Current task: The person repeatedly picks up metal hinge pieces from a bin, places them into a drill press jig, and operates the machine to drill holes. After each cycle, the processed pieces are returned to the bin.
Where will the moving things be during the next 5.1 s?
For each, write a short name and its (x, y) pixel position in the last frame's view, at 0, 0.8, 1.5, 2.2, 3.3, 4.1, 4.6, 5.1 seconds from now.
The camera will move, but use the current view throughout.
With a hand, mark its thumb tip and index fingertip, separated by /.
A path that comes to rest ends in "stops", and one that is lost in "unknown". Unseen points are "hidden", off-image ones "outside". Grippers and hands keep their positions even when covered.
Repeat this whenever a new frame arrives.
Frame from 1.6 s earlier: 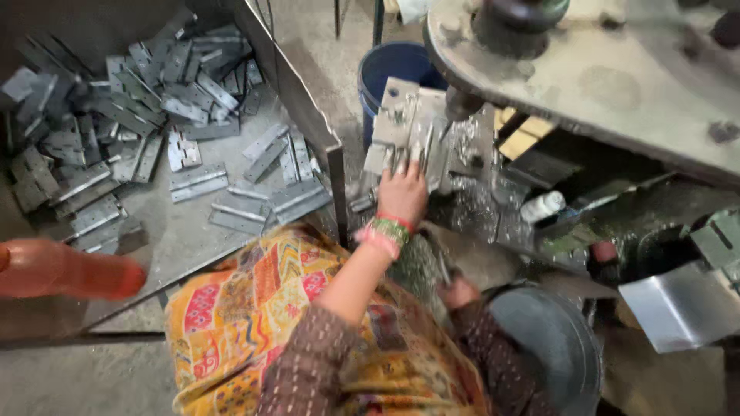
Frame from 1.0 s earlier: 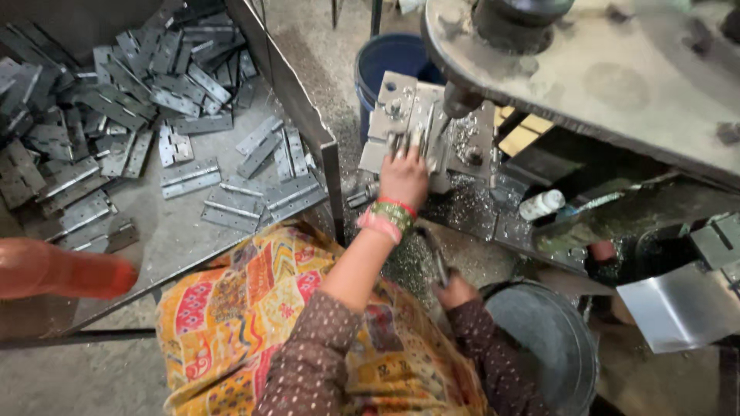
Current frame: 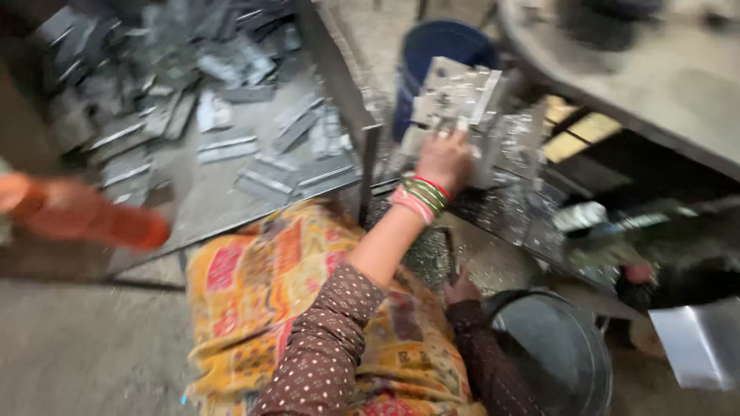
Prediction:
steel butt hinge: (482, 102) (482, 102) (482, 102) (482, 102) (484, 87) hidden hidden hidden
steel butt hinge: (171, 116) (158, 106) (215, 132) (447, 147) (473, 144) (477, 121) (483, 115) (482, 105)
bent metal drill press lever: (450, 257) (530, 276) (515, 274) (464, 254) (446, 256) (460, 256) stops
left hand: (463, 155)/(463, 154) (207, 133)/(177, 115) (213, 156)/(212, 147) (424, 182)/(429, 146) (452, 175)/(452, 159) (453, 163)/(452, 158) (455, 157)/(455, 151) (457, 136)/(456, 137)
right hand: (442, 272)/(457, 262) (518, 303)/(529, 303) (503, 296)/(524, 295) (453, 271)/(473, 274) (437, 268)/(455, 260) (448, 274)/(460, 268) (444, 274)/(461, 271) (444, 278)/(460, 280)

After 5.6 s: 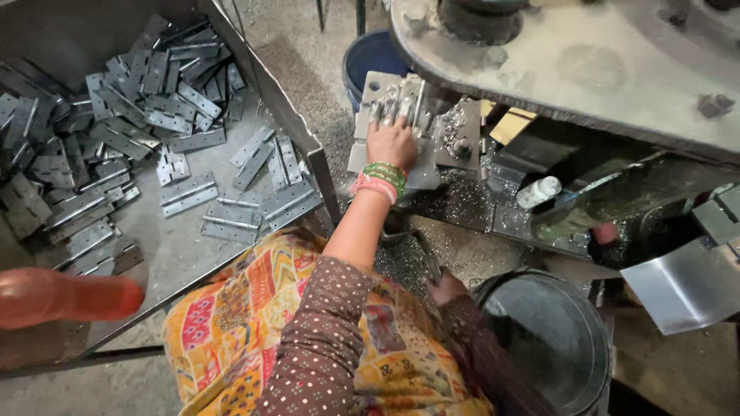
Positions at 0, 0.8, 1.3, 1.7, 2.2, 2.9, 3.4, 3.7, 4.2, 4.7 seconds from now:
steel butt hinge: (416, 106) (417, 154) (406, 153) (419, 149) (412, 131) (417, 114) (418, 117) (421, 113) (422, 101) (416, 104)
bent metal drill press lever: (430, 259) (439, 251) (441, 251) (438, 255) (441, 254) (437, 258) (443, 252) (430, 257) (431, 259) (481, 243)
left hand: (407, 135)/(406, 138) (417, 174)/(415, 166) (399, 186)/(391, 165) (414, 176)/(411, 160) (410, 170)/(407, 159) (416, 157)/(413, 157) (419, 161)/(417, 161) (415, 158)/(415, 154) (413, 142)/(413, 141) (287, 188)/(277, 166)
right hand: (421, 274)/(436, 270) (430, 270)/(451, 270) (430, 269)/(451, 272) (429, 271)/(445, 267) (431, 272)/(445, 261) (433, 275)/(447, 271) (434, 271)/(450, 267) (422, 269)/(437, 261) (425, 271)/(441, 259) (471, 261)/(483, 247)

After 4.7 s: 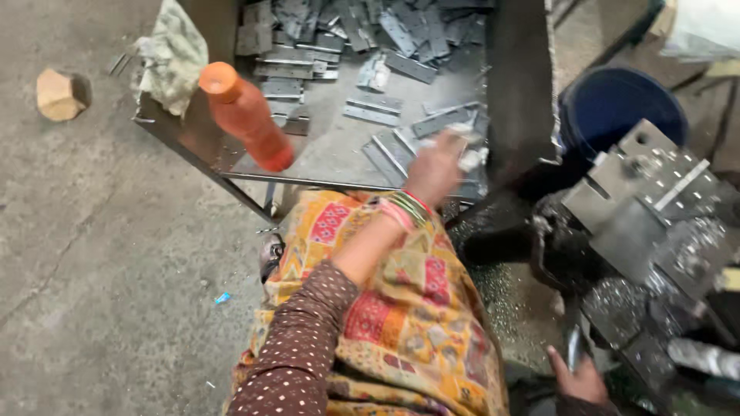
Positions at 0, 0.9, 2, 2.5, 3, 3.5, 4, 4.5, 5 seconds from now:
steel butt hinge: (680, 187) (680, 187) (680, 187) (680, 187) (680, 187) (680, 187) (675, 171) (682, 167) hidden
steel butt hinge: hidden (301, 78) (322, 116) (333, 109) (572, 133) (588, 218) (614, 223) (620, 217) (620, 200)
bent metal drill press lever: (573, 341) (600, 375) (584, 380) (565, 366) (534, 328) (535, 315) (537, 317) (518, 313) (517, 317)
left hand: (460, 165)/(470, 140) (343, 84)/(335, 69) (314, 99)/(336, 89) (336, 95)/(345, 82) (556, 157)/(570, 118) (572, 256)/(570, 212) (583, 248)/(583, 232) (582, 245)/(589, 228) (594, 230)/(594, 219)
right hand: (550, 347)/(571, 345) (564, 384)/(579, 381) (554, 394)/(564, 399) (542, 373)/(559, 393) (517, 336)/(533, 346) (515, 326)/(533, 338) (517, 325)/(533, 340) (505, 322)/(523, 322) (504, 323)/(517, 327)

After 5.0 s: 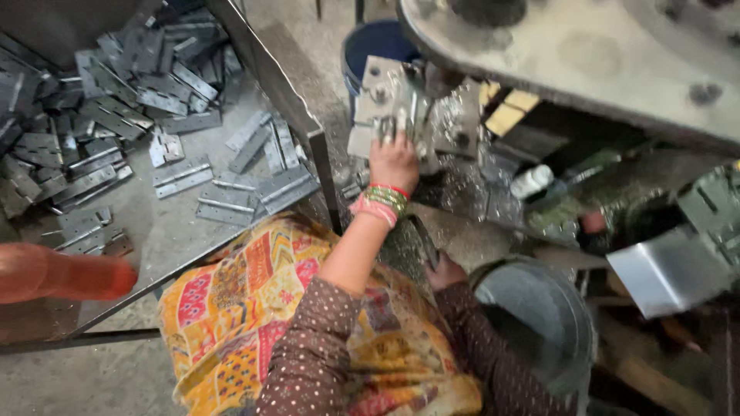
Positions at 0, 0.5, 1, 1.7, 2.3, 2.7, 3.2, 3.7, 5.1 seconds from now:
steel butt hinge: (409, 119) (413, 115) (416, 102) (417, 90) (413, 155) (415, 140) (404, 143) (416, 130) (418, 104)
left hand: (410, 151)/(407, 143) (409, 152)/(407, 144) (413, 142)/(412, 138) (408, 121)/(407, 124) (404, 191)/(405, 176) (414, 166)/(410, 159) (407, 171)/(389, 144) (411, 158)/(408, 146) (411, 153)/(409, 148)

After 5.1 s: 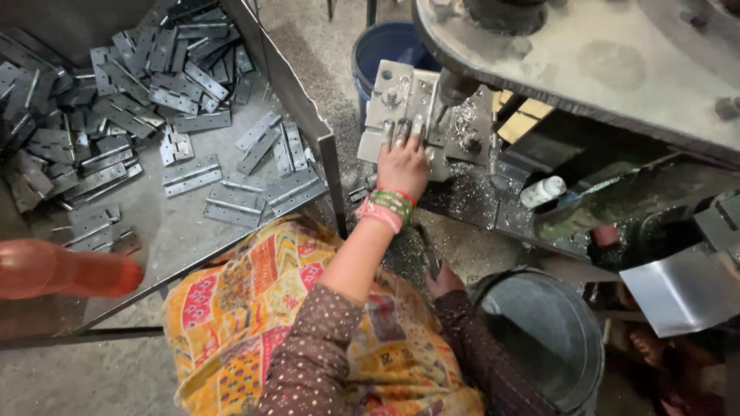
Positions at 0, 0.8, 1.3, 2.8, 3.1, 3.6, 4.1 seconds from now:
steel butt hinge: (429, 110) (428, 97) (428, 97) (428, 97) (428, 97) (428, 97) (427, 81)
steel butt hinge: hidden hidden (106, 231) (203, 214) (304, 120) (422, 156) (425, 141)
bent metal drill press lever: (429, 254) (459, 255) (495, 244) (474, 257) (450, 253) (440, 243) (431, 251)
left hand: (421, 158)/(419, 153) (392, 159)/(397, 144) (137, 200)/(94, 213) (193, 212)/(196, 200) (315, 156)/(316, 130) (425, 197)/(408, 167) (421, 173)/(413, 159)
right hand: (423, 266)/(438, 257) (445, 264)/(463, 258) (481, 267)/(493, 255) (466, 276)/(480, 271) (443, 270)/(458, 268) (432, 265)/(450, 265) (427, 269)/(441, 265)

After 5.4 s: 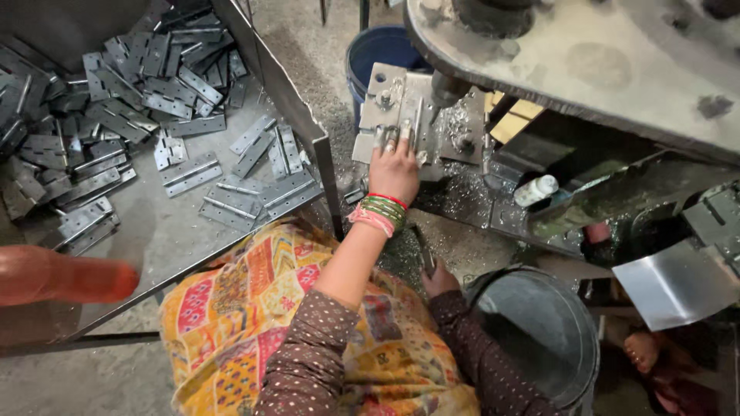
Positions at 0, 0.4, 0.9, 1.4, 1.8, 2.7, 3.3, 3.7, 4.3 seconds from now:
steel butt hinge: (416, 125) (421, 110) (420, 100) (416, 109) (429, 180) (418, 154) (418, 139) (416, 126) (421, 108)
left hand: (410, 161)/(407, 152) (419, 154)/(416, 148) (411, 141)/(411, 137) (414, 154)/(411, 151) (415, 200)/(417, 189) (416, 183)/(411, 161) (408, 174)/(407, 165) (411, 160)/(409, 153) (413, 151)/(411, 142)
right hand: (416, 264)/(430, 253) (424, 269)/(438, 264) (426, 268)/(441, 262) (428, 270)/(443, 267) (426, 266)/(444, 268) (428, 265)/(443, 267) (422, 267)/(438, 254) (415, 266)/(431, 251) (417, 265)/(431, 259)

